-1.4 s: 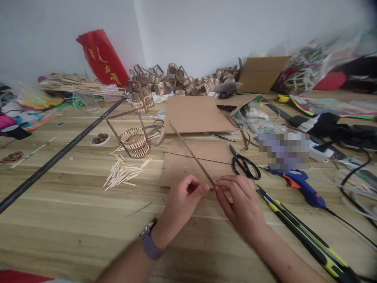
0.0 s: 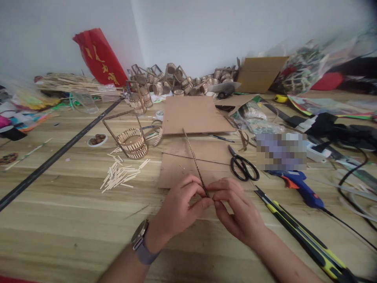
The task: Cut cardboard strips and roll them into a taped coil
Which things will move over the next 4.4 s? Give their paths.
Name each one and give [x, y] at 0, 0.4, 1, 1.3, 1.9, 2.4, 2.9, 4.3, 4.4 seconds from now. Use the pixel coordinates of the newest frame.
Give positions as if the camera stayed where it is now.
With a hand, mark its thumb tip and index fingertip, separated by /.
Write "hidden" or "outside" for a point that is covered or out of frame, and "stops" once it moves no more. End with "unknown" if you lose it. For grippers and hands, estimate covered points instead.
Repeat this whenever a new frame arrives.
corrugated cardboard strip: [196, 164] [206, 167] [209, 169] [208, 167] [205, 169] [202, 168] [205, 170] [201, 169] [199, 169]
left hand: [212, 199]/[206, 201] [207, 201]/[203, 209] [210, 192]/[207, 203] [207, 193]/[208, 202] [207, 195]/[210, 205] [206, 192]/[207, 194] [201, 196]/[202, 199] [202, 199]/[201, 200] [205, 197]/[202, 199]
right hand: [218, 200]/[212, 203] [227, 191]/[226, 197] [215, 200]/[214, 192] [216, 195]/[210, 193] [218, 190]/[215, 194] [215, 188]/[219, 189] [209, 193]/[209, 193] [213, 189]/[216, 191] [212, 189]/[215, 191]

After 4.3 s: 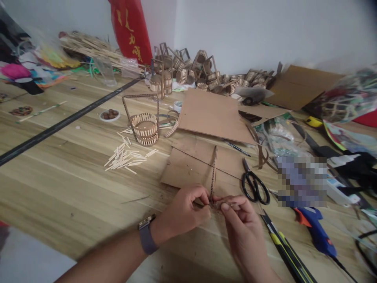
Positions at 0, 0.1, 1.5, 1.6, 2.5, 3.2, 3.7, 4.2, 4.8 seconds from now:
corrugated cardboard strip: [214, 178] [211, 178] [217, 174] [219, 178] [213, 182] [213, 183] [219, 185] stops
thin brown paper liner strip: hidden hidden [218, 194] [217, 192] hidden hidden [229, 211] [234, 213] [235, 214]
left hand: [207, 210]/[206, 211] [211, 208]/[208, 210] [208, 197]/[207, 200] [210, 196]/[207, 202] [205, 204]/[206, 215] [209, 203]/[213, 212] [215, 204]/[217, 211] [214, 203]/[217, 211] [217, 206]/[222, 211]

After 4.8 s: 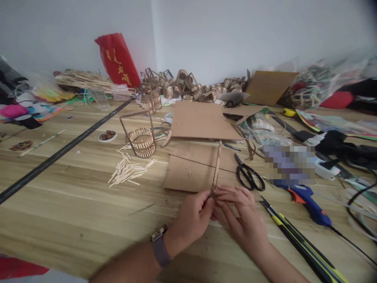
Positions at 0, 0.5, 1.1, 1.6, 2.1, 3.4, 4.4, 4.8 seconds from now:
corrugated cardboard strip: [215, 181] [215, 184] [215, 186] [212, 187] [213, 188] [213, 188] [209, 190] [211, 190]
thin brown paper liner strip: [232, 201] [238, 198] [238, 199] [236, 205] [238, 201] [244, 221] [249, 236] [257, 232]

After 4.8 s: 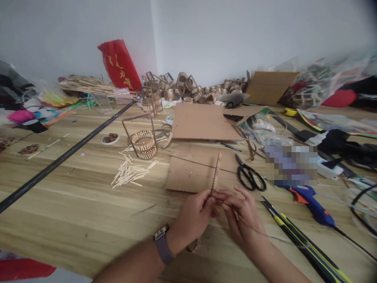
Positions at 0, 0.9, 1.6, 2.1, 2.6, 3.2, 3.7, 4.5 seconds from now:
thin brown paper liner strip: [258, 232] [262, 221] [266, 219] [268, 215] [280, 225] [284, 228] [275, 227] [281, 240]

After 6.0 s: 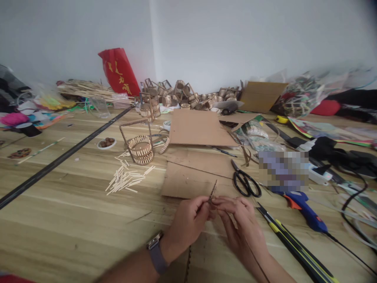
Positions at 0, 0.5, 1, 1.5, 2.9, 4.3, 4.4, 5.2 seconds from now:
corrugated cardboard strip: [209, 202] [207, 201] [206, 201] [207, 200] [205, 201] [187, 255] [185, 255] [186, 245]
thin brown paper liner strip: [254, 256] [247, 254] [245, 255] [244, 246] [243, 245] [242, 244] [241, 244] [259, 231]
left hand: [209, 203]/[218, 208] [209, 204]/[217, 208] [210, 203]/[217, 206] [210, 201]/[218, 201] [208, 203]/[217, 199] [206, 203]/[215, 201] [208, 204]/[216, 200] [201, 195]/[207, 198]
right hand: [220, 208]/[215, 209] [219, 209]/[213, 213] [219, 209]/[213, 212] [220, 209]/[215, 212] [217, 209]/[214, 210] [217, 211]/[212, 210] [217, 210]/[212, 209] [234, 205]/[231, 213]

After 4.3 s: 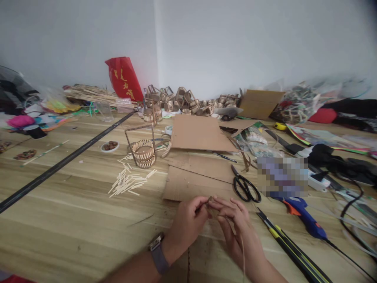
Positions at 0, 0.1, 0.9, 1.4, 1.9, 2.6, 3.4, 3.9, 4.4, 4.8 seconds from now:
corrugated cardboard strip: [189, 258] [186, 258] [187, 249] [182, 250] [205, 212] [205, 206] stops
thin brown paper liner strip: [243, 248] [241, 248] [259, 235] [244, 201] [261, 188] [223, 190] [272, 147] [263, 144] stops
black scissors: [243, 186] [243, 186] [243, 186] [243, 186] [243, 186] [243, 186] [243, 186] [241, 184] [226, 162] [228, 161]
left hand: [207, 207]/[216, 205] [209, 208]/[217, 204] [203, 199]/[208, 202] [214, 209]/[209, 208] [207, 208]/[212, 213] [199, 208]/[199, 201] [194, 202]/[197, 194] [193, 202]/[197, 195] [193, 203]/[195, 204] [191, 200]/[190, 202]
right hand: [218, 215]/[214, 213] [218, 214]/[213, 213] [234, 209]/[232, 217] [214, 215]/[213, 223] [276, 183]/[270, 182] [223, 213]/[237, 225] [276, 164]/[280, 171] [244, 193]/[251, 196] [236, 169]/[232, 170] [221, 182]/[214, 179]

